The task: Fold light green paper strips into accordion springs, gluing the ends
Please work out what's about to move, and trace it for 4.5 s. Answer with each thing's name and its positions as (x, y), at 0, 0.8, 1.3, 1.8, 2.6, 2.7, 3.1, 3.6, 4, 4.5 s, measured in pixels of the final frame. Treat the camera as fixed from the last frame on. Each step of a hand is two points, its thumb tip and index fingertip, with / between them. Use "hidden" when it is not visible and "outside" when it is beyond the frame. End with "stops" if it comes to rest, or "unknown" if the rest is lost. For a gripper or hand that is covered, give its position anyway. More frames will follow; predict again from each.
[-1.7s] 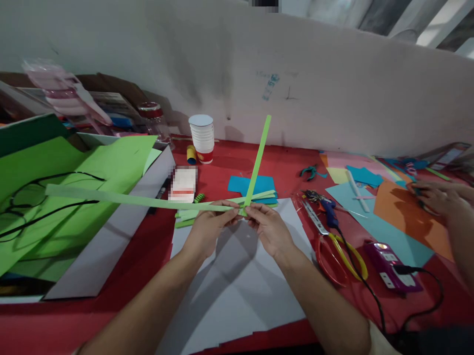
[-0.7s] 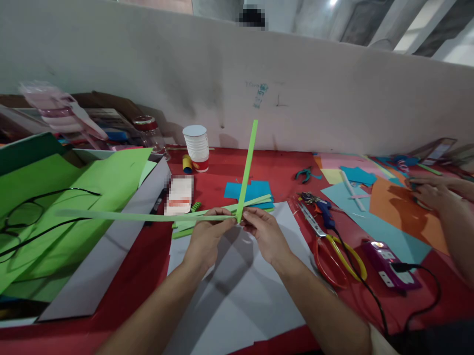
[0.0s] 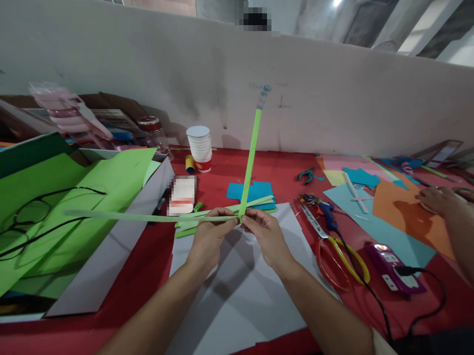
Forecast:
left hand: (240, 220)/(231, 216) (241, 220)/(242, 224) (235, 215)/(237, 210) (236, 214)/(237, 213) (239, 221)/(236, 217) (239, 221)/(235, 217) (240, 220)/(234, 217) (242, 220)/(241, 217) (236, 215)/(235, 212) (241, 220)/(241, 218)
right hand: (242, 217)/(240, 216) (243, 216)/(242, 219) (242, 217)/(241, 219) (243, 218)/(243, 217) (243, 219)/(242, 217) (242, 219)/(241, 217) (241, 219)/(240, 221) (243, 219)/(244, 226) (244, 213)/(244, 225) (245, 214)/(247, 220)

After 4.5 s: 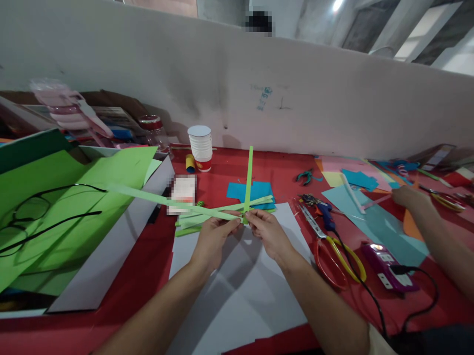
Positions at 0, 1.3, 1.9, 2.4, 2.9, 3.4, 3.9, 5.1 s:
right hand: (245, 212)/(247, 219) (242, 216)/(242, 218) (241, 220)/(242, 221) (239, 222)/(237, 216) (243, 216)/(243, 222) (258, 205)/(256, 209) (243, 215)/(239, 217) (239, 224)/(235, 216)

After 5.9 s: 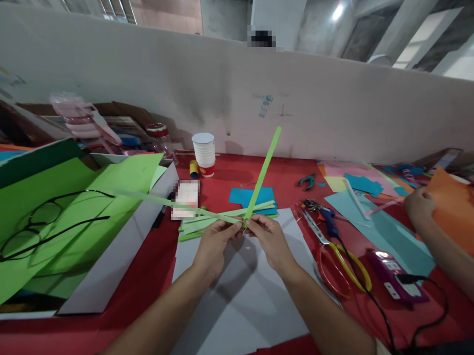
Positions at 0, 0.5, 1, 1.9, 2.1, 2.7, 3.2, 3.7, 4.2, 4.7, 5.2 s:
right hand: (246, 221)/(244, 224) (246, 221)/(245, 222) (247, 221)/(247, 223) (244, 224)/(242, 224) (244, 223)/(242, 225) (246, 221)/(245, 225) (248, 220)/(246, 216) (246, 222)/(244, 224) (242, 230)/(239, 220) (246, 223)/(244, 222) (249, 218)/(249, 223)

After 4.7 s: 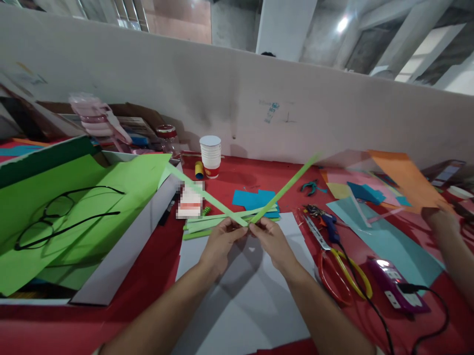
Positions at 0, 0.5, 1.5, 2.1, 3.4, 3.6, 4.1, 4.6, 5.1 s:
right hand: (249, 225)/(247, 224) (254, 220)/(253, 226) (253, 222)/(252, 223) (248, 228)/(247, 221) (250, 223)/(252, 233) (251, 223)/(256, 236) (255, 219)/(256, 232) (251, 224)/(249, 224) (251, 223)/(249, 225)

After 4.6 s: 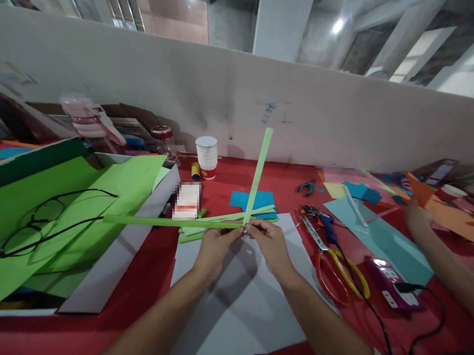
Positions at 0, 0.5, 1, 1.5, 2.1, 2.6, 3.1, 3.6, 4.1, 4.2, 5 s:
left hand: (246, 228)/(245, 225) (245, 229)/(239, 220) (246, 230)/(243, 226) (244, 227)/(241, 221) (242, 223)/(240, 225) (246, 228)/(244, 230) (242, 227)/(237, 232) (244, 225)/(240, 232) (246, 226)/(246, 234) (246, 226)/(246, 234) (249, 228)/(250, 233)
right hand: (247, 225)/(245, 225) (247, 224)/(245, 227) (245, 228)/(246, 229) (243, 232)/(241, 228) (245, 226)/(242, 229) (245, 228)/(244, 225) (240, 232)/(241, 229) (248, 226)/(249, 223) (247, 228)/(247, 229) (247, 228)/(248, 230) (250, 225)/(251, 228)

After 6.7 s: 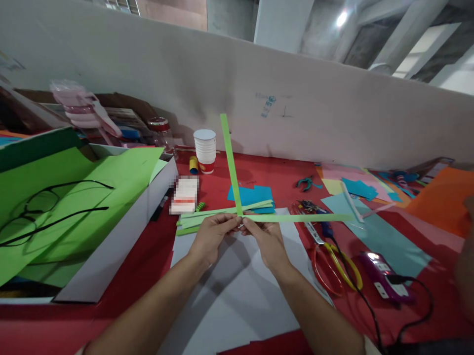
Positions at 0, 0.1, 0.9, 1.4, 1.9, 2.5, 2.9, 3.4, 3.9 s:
left hand: (242, 219)/(242, 221) (243, 219)/(242, 223) (245, 224)/(242, 224) (240, 217)/(238, 218) (244, 220)/(243, 217) (235, 213)/(231, 216) (243, 218)/(240, 222) (246, 221)/(248, 218) (244, 224)/(247, 218)
right hand: (244, 220)/(242, 219) (245, 218)/(242, 221) (245, 219)/(248, 230) (246, 216)/(243, 212) (245, 219)/(242, 221) (251, 215)/(250, 214) (241, 219)/(237, 215) (244, 217)/(245, 223) (246, 218)/(247, 219)

